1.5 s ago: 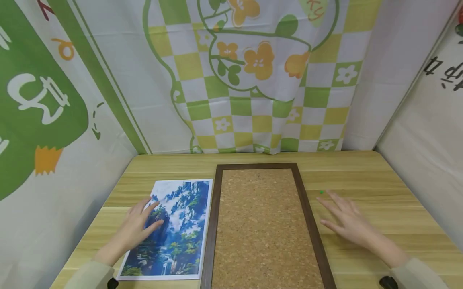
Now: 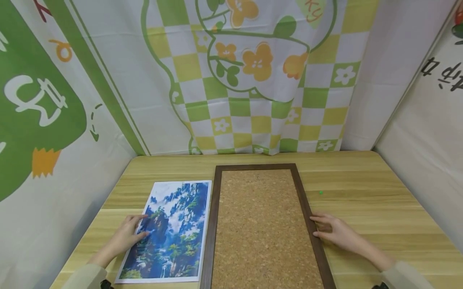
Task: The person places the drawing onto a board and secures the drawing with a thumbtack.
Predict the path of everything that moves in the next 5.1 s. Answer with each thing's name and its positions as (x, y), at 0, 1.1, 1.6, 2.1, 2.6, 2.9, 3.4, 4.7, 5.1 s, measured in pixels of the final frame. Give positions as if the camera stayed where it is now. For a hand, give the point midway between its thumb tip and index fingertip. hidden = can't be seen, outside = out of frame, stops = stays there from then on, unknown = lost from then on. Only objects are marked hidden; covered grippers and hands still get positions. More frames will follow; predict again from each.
blue landscape drawing: (172, 226) (173, 226) (172, 225) (169, 220) (180, 215) (190, 213) (207, 209) (253, 214) (259, 218)
left hand: (145, 222) (143, 225) (137, 225) (137, 225) (149, 220) (157, 217) (171, 213) (214, 216) (219, 218)

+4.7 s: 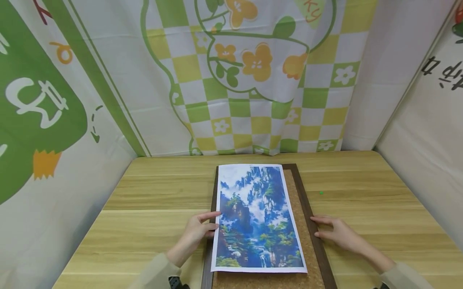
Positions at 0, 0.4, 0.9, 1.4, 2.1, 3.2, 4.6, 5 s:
blue landscape drawing: (254, 214) (260, 219) (262, 223) stops
left hand: (214, 216) (220, 219) (223, 222) (223, 223) (225, 223) (226, 224) (229, 227) (230, 233)

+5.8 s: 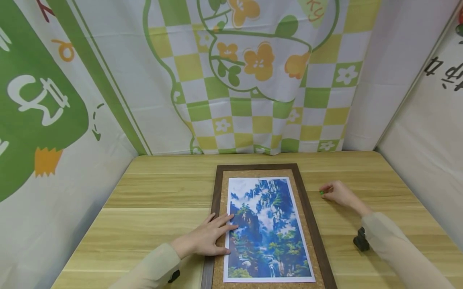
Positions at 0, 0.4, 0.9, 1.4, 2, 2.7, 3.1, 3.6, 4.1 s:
green thumbtack: (322, 193) (321, 192) (318, 190) (307, 184) (291, 179) (273, 178) (265, 178) (260, 178) (260, 179)
right hand: (312, 192) (312, 192) (310, 189) (300, 184) (284, 178) (266, 177) (259, 177) (255, 176) (252, 176)

